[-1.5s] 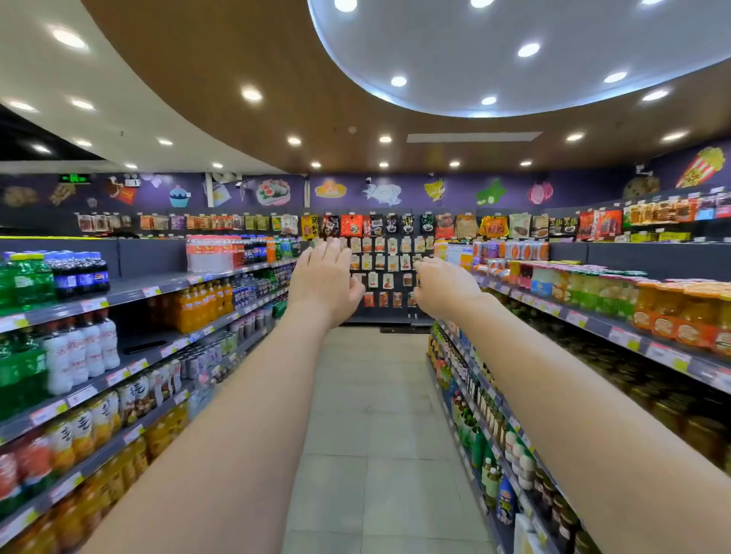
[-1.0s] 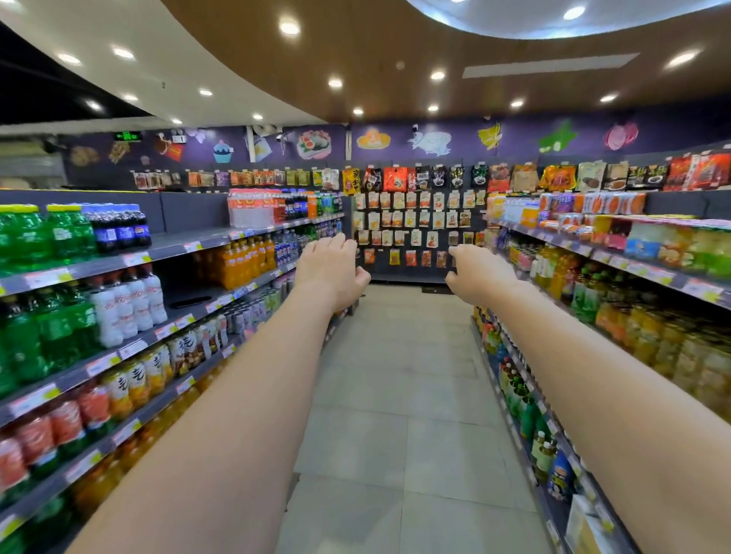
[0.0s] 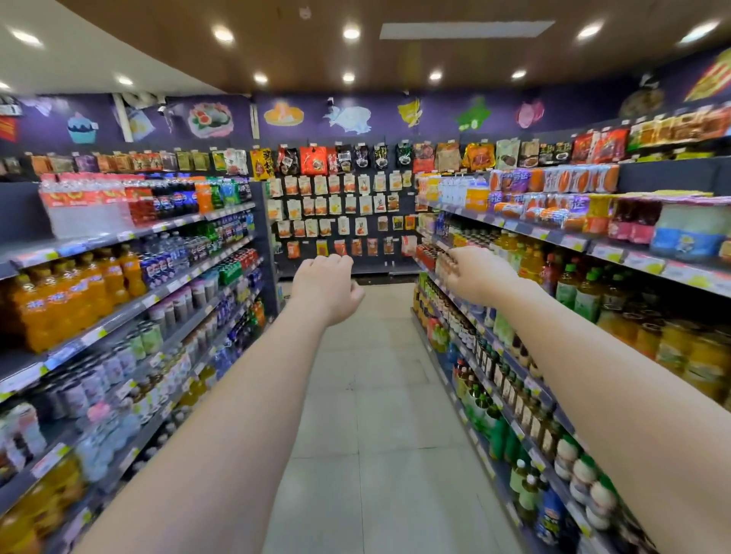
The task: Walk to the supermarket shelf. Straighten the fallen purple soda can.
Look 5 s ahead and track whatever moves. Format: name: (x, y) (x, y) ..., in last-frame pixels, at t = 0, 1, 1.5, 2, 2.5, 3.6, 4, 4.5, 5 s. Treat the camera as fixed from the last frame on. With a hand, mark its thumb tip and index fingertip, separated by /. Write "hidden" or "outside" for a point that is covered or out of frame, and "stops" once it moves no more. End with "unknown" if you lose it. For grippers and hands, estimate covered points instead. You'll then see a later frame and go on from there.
orange Fanta can: hidden (503, 210) (503, 210) (503, 210) (503, 210) (497, 210) (499, 201) (501, 204) (491, 199)
left hand: (356, 281)/(346, 266) (422, 231)/(416, 226) (436, 221)/(432, 220) (459, 210)/(457, 206) (472, 210)/(472, 207) (479, 203)/(482, 201) (481, 201)/(484, 197) stops
right hand: (449, 272)/(451, 261) (467, 227)/(471, 224) (478, 219)/(483, 213) (494, 207)/(500, 202) (495, 206)/(501, 199) (497, 214)/(501, 202) (495, 203)/(509, 196) (501, 200)/(519, 194) (486, 203)/(500, 197)

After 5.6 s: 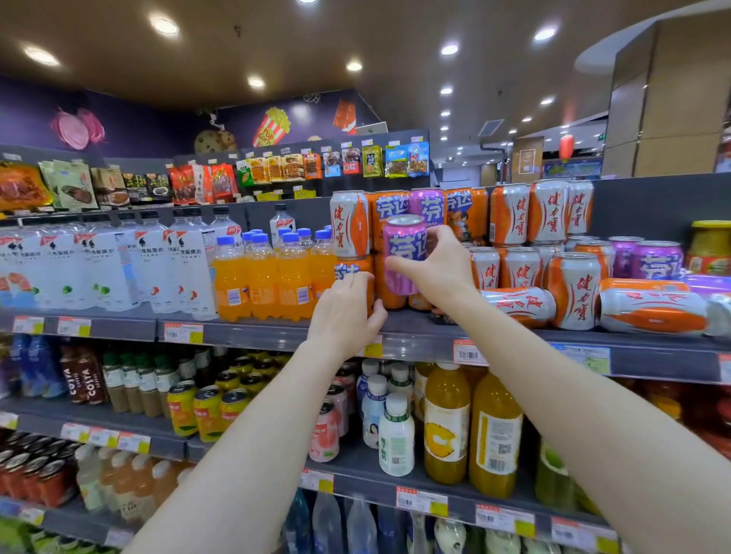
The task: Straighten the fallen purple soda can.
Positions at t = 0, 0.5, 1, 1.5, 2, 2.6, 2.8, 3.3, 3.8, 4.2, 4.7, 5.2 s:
orange Fanta can: (452, 282) (452, 282) (447, 283) (394, 281) (392, 278) (387, 284) stops
purple Fanta can: (404, 255) (506, 233) (494, 251) (462, 253) (454, 258) (496, 242) (502, 245) (501, 250) (508, 238) (532, 218) (654, 212) outside
purple Fanta can: (428, 210) (428, 210) (428, 210) (428, 210) (428, 210) (428, 210) (426, 217) (424, 217) (429, 216) (444, 197) (544, 196) (647, 210)
left hand: (378, 300)/(369, 276) (455, 291)/(428, 267) (461, 290)/(423, 267) (410, 288)/(371, 273) (413, 289)/(368, 272) (437, 222)/(409, 204) (441, 223)/(403, 208) (452, 228)/(406, 218) (452, 229)/(412, 217) (468, 211)/(430, 197) (581, 207)/(535, 191) (697, 226)/(638, 206)
right hand: (388, 260)/(418, 238) (487, 235)/(521, 212) (479, 254)/(506, 228) (446, 253)/(472, 230) (438, 259)/(464, 236) (480, 242)/(510, 220) (485, 245)/(515, 223) (485, 249)/(515, 227) (492, 235)/(519, 217) (518, 216)/(540, 199) (635, 210)/(667, 193) outside

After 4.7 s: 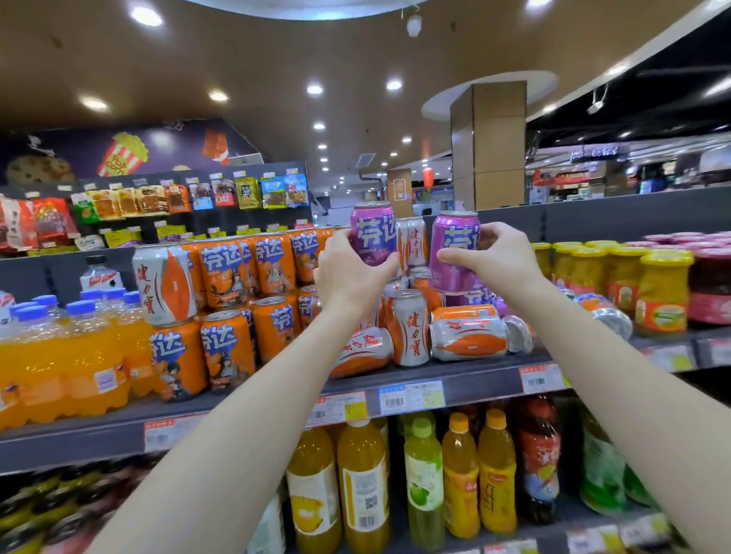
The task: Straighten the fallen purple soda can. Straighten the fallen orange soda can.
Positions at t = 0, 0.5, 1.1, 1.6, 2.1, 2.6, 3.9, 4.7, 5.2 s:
purple Fanta can: (453, 252) (572, 250) (530, 257) (524, 270) (519, 280) stops
purple Fanta can: (373, 238) (458, 247) (491, 236) (484, 228) (474, 229) (500, 234) (453, 240) stops
orange Fanta can: (522, 332) (522, 332) (522, 332) (522, 332) (522, 332) (522, 332) (522, 332) (522, 332) (547, 325)
left hand: (399, 250)/(361, 235) (485, 263)/(445, 245) (513, 247)/(474, 231) (502, 241)/(470, 223) (492, 243)/(461, 224) (516, 244)/(485, 226) (461, 259)/(447, 239) (525, 304)/(515, 291) (574, 339)/(535, 312)
right hand: (439, 251)/(463, 233) (555, 253)/(580, 237) (516, 261)/(535, 239) (510, 275)/(531, 259) (507, 295)/(529, 279) (497, 234)/(501, 223) (444, 241)/(450, 237) (553, 319)/(515, 301) (577, 323)/(556, 292)

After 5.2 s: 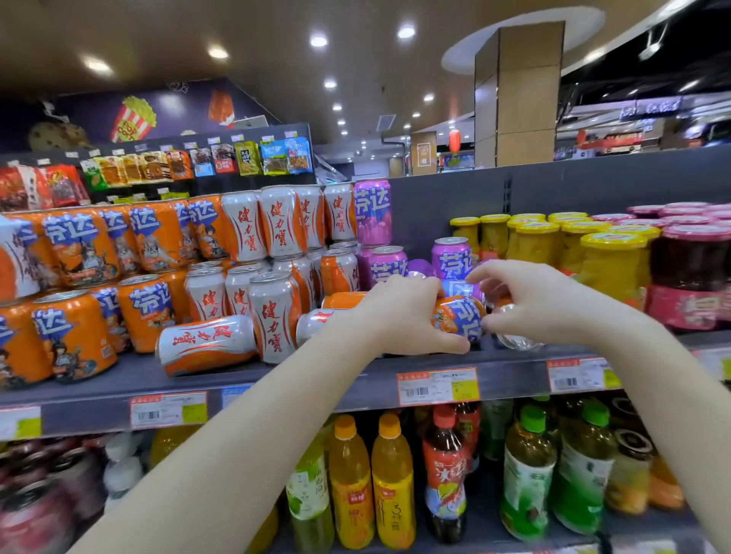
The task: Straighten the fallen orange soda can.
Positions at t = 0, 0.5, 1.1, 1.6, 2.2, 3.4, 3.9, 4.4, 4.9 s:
orange Fanta can: (457, 320) (458, 293) (431, 304) (431, 303) (428, 295) stops
orange Fanta can: (516, 329) (519, 316) (505, 314) (508, 301) stops
silver-white and orange soda can: (316, 327) (316, 327) (316, 327) (316, 327) (359, 335) (317, 323) (288, 323) (271, 320) (277, 317)
silver-white and orange soda can: (207, 345) (207, 345) (207, 345) (207, 345) (207, 345) (228, 338) (204, 321) (194, 322) (181, 321)
left hand: (469, 342)/(440, 304) (469, 315)/(460, 258) (451, 291)/(430, 262) (456, 303)/(422, 244) (362, 352)/(375, 299) (229, 361)/(232, 307) (209, 331)/(198, 288) (206, 315)/(183, 283) (241, 290)/(231, 246)
right hand: (481, 321)/(466, 280) (522, 300)/(535, 283) (487, 278)/(528, 307) (492, 304)/(513, 301) (485, 323)/(531, 270) (299, 330)/(324, 305) (287, 308)/(304, 287) (256, 306)/(271, 289) (326, 313)/(328, 272)

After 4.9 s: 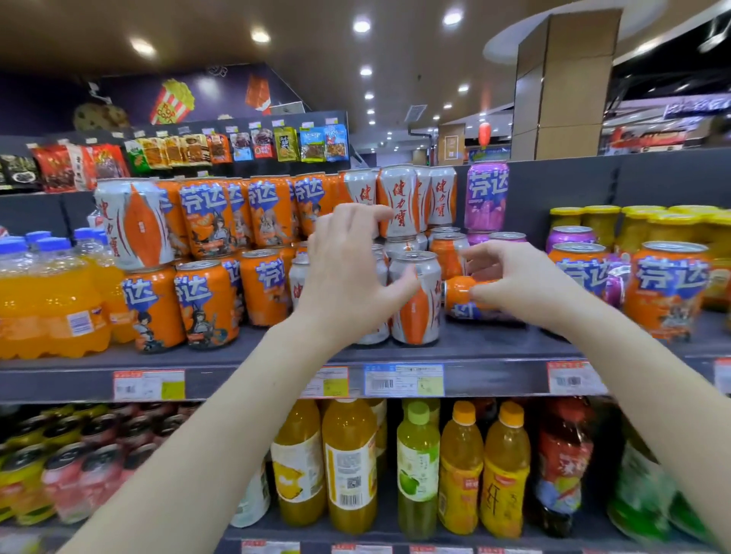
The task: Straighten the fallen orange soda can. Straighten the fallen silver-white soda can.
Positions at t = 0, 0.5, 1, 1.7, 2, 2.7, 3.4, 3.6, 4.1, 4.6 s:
orange Fanta can: (579, 278) (579, 278) (579, 278) (579, 278) (542, 289) (494, 294) stops
orange Fanta can: (666, 290) (666, 290) (666, 290) (666, 290) (644, 293) (537, 299) stops
orange Fanta can: (471, 298) (462, 287) (467, 290) (446, 269) stops
purple Fanta can: (617, 281) (617, 281) (617, 281) (617, 281) (617, 281) (617, 281) (601, 294) (635, 282) (618, 282) (591, 281)
purple Fanta can: (724, 270) (724, 270) (724, 270) (724, 270) (724, 270) (724, 270) (724, 270) (724, 270) (724, 270) (651, 273)
left hand: (409, 266)/(390, 221) (443, 270)/(432, 239) (469, 271)/(456, 240) (617, 274)/(561, 243) (580, 270)/(530, 242) (530, 269)/(523, 224) (598, 253)/(589, 222) (623, 265)/(618, 233) (643, 277)/(635, 233) (617, 265)/(599, 231)
right hand: (466, 296)/(460, 254) (466, 313)/(468, 269) (467, 298)/(481, 262) (621, 247)/(625, 226) (643, 287)/(622, 237) (580, 292)/(552, 249) (597, 321)/(597, 271) (623, 298)/(648, 239) (645, 271)/(650, 223) (609, 276)/(648, 266)

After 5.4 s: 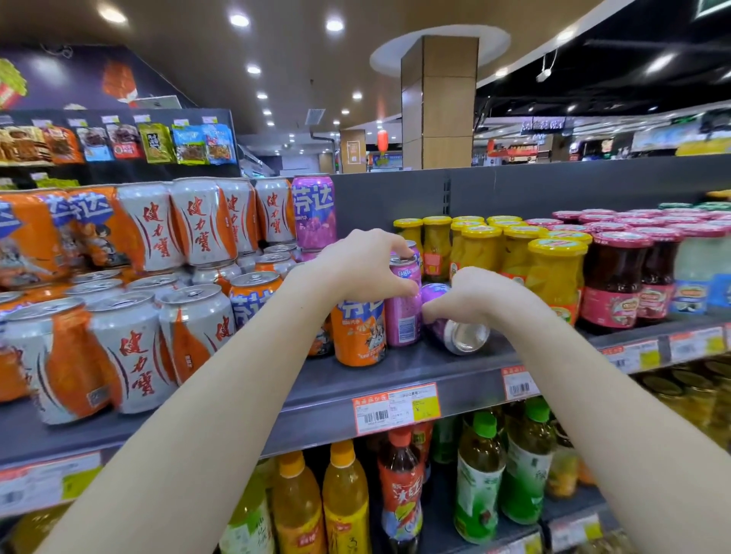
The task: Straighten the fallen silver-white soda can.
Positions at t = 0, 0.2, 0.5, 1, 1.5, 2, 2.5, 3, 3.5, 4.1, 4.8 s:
purple Fanta can: (412, 255) (412, 255) (412, 255) (412, 255) (412, 255) (404, 248) (397, 243) (387, 239) stops
purple Fanta can: (401, 302) (401, 302) (402, 302) (420, 313) stops
purple Fanta can: (453, 319) (453, 305) (450, 301) (443, 285) (388, 269) stops
left hand: (421, 285)/(414, 248) (417, 282)/(414, 248) (417, 284)/(418, 249) (436, 300)/(431, 254) (391, 242)/(388, 235) (369, 233)/(371, 228) (354, 227)/(358, 224) (348, 230)/(351, 222) (341, 230)/(345, 225) (334, 227)/(339, 222) (350, 221)/(352, 215)
right hand: (423, 312)/(453, 309) (436, 297)/(463, 304) (429, 311)/(460, 272) (424, 295)/(432, 268) (410, 292)/(397, 295) (390, 267)/(403, 247) (385, 256)/(405, 239) (367, 246)/(369, 230) (349, 271)/(376, 272) (356, 262)/(381, 263) (355, 255)/(391, 250)

